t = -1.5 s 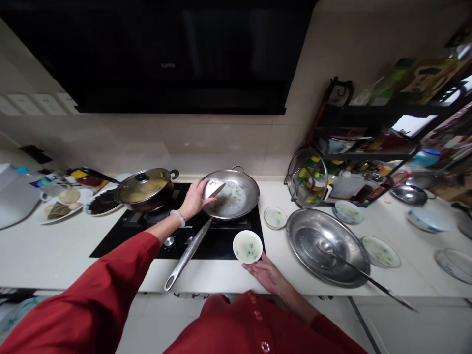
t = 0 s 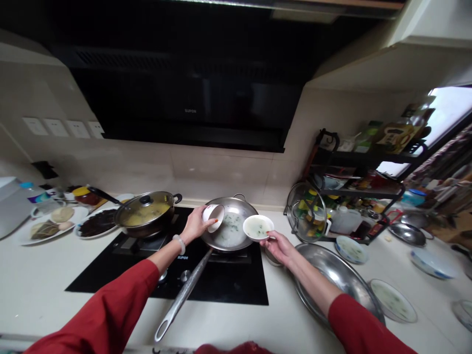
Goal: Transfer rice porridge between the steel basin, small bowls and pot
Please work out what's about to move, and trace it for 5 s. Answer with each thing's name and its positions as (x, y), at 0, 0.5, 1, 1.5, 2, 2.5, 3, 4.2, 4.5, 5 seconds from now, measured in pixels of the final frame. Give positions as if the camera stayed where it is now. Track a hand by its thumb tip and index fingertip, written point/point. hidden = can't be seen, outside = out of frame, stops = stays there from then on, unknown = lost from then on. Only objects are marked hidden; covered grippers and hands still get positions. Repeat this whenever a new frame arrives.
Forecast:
small white bowl: (213, 216) (217, 214) (222, 210) (223, 209) (224, 210) (224, 211) (225, 211) (244, 231) (256, 281) (250, 281)
small white bowl: (258, 228) (248, 215) (239, 205) (240, 203) (240, 204) (241, 205) (243, 206) (279, 199) (283, 215) (280, 223)
left hand: (215, 219)/(209, 207) (220, 223)/(216, 205) (218, 223)/(225, 205) (219, 222)/(226, 205) (219, 222)/(227, 204) (219, 223)/(227, 205) (220, 223)/(228, 205) (231, 230)/(234, 230) (247, 278)/(247, 280) (245, 281)/(241, 282)
right hand: (265, 233)/(265, 231) (249, 216)/(250, 206) (246, 219)/(237, 199) (248, 217)/(239, 197) (248, 218)/(240, 197) (248, 219)/(240, 199) (249, 219)/(243, 199) (289, 205)/(288, 202) (290, 221)/(289, 216) (282, 221)/(280, 221)

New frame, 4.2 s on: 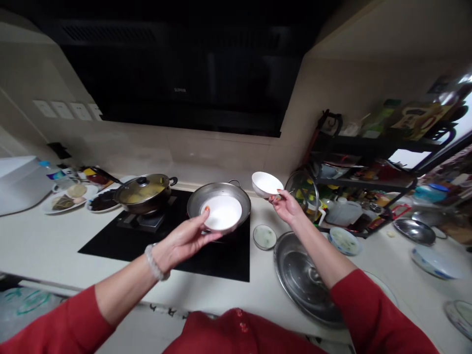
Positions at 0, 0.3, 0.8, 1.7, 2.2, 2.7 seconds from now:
small white bowl: (222, 213) (233, 260) stops
small white bowl: (267, 186) (273, 202) (272, 211) (268, 213) stops
left hand: (209, 211)/(214, 212) (225, 256)/(227, 258) (228, 259)/(226, 260) (228, 263)/(225, 264) (241, 257)/(243, 266) (255, 237)/(258, 240)
right hand: (275, 192)/(276, 189) (278, 208)/(279, 204) (274, 208)/(273, 208) (269, 212)/(269, 215) (275, 214)/(273, 215) (359, 254)/(353, 246)

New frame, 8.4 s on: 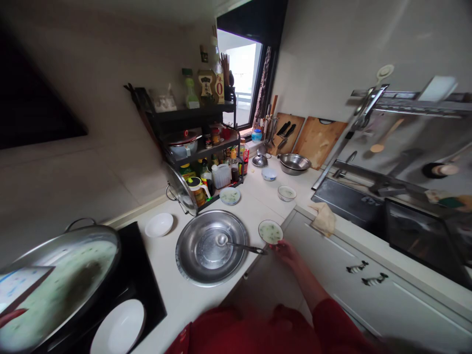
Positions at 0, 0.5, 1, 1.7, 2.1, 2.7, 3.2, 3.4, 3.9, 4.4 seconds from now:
small dark-rimmed white bowl: (271, 233) (278, 230) (252, 221) (95, 252) (76, 252) outside outside (1, 260) (9, 259) (9, 258)
right hand: (277, 243)/(276, 235) (284, 238)/(286, 235) (268, 225)/(268, 218) (118, 244)/(118, 241) (83, 251)/(89, 234) (43, 263)/outside (46, 262)/outside (49, 260)/outside (54, 259)/outside (55, 258)/outside

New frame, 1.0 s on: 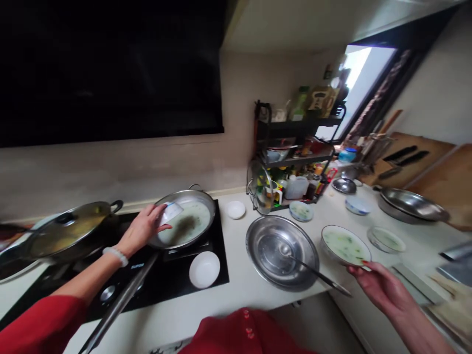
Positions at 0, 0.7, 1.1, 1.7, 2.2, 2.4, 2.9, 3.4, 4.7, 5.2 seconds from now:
small patterned white bowl: hidden (156, 216) (149, 218) (152, 210) (154, 210) (155, 209) (157, 208) (158, 207) hidden (289, 217)
small dark-rimmed white bowl: (345, 247) (214, 208) (200, 203) (180, 191) (181, 192) (182, 191) (183, 192) (183, 192) (261, 203) (365, 241)
right hand: (360, 264)/(362, 255) (224, 210)/(225, 207) (203, 204)/(206, 195) (192, 201)/(176, 183) (194, 202)/(175, 186) (195, 201)/(175, 186) (196, 202)/(177, 186) (196, 202)/(177, 186) (275, 209)/(276, 207) (373, 249)/(377, 245)

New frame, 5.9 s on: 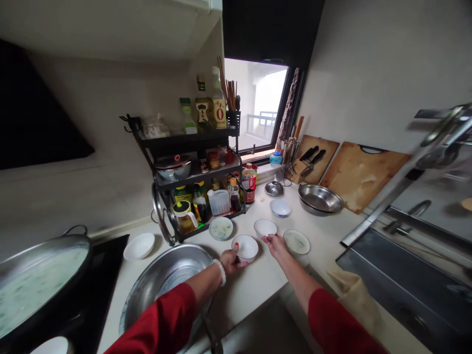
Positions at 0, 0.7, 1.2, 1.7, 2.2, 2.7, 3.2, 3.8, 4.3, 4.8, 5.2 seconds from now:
small patterned white bowl: (245, 248) (244, 234) stops
small dark-rimmed white bowl: (265, 230) (261, 221) stops
small blue-flowered bowl: (221, 228) (221, 228) (220, 227) (220, 228) (221, 227) (221, 224) (184, 242) outside outside outside outside
small dark-rimmed white bowl: (296, 243) (296, 243) (296, 243) (296, 241) (299, 245) (303, 248) (271, 249) (147, 264) (51, 274) (55, 256) outside
left hand: (239, 243)/(240, 248) (238, 235)/(239, 239) (219, 237)/(218, 232) (220, 239)/(217, 229) (220, 237)/(218, 228) (217, 236)/(219, 225) (169, 260)/(185, 239) outside outside outside outside
right hand: (265, 233)/(271, 232) (261, 229)/(267, 228) (289, 257)/(296, 253) (295, 252)/(295, 247) (300, 256)/(304, 254) (307, 260)/(311, 256) (276, 263)/(278, 260) (144, 281)/(146, 273) (50, 277)/(56, 272) (25, 267)/(62, 238) outside

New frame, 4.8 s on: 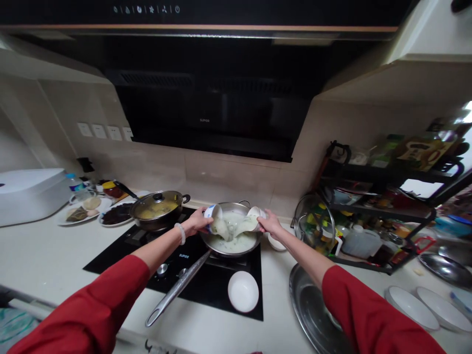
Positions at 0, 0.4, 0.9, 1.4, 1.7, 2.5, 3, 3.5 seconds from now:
small blue-flowered bowl: (213, 217) (228, 218) (228, 218) (227, 217) (226, 216) (217, 220) (287, 233) (375, 273)
small dark-rimmed white bowl: (256, 218) (243, 208) (245, 207) (245, 208) (246, 208) (258, 217) (373, 250) outside
left hand: (213, 220)/(210, 210) (216, 234)/(230, 212) (214, 232)/(234, 218) (211, 229)/(234, 216) (210, 227)/(232, 215) (211, 218)/(209, 217) (277, 236)/(277, 230) (373, 277)/(359, 264)
right hand: (256, 218)/(261, 209) (246, 220)/(243, 200) (249, 220)/(243, 199) (249, 220)/(243, 199) (248, 220)/(244, 200) (266, 215)/(268, 216) (402, 260)/(400, 259) outside

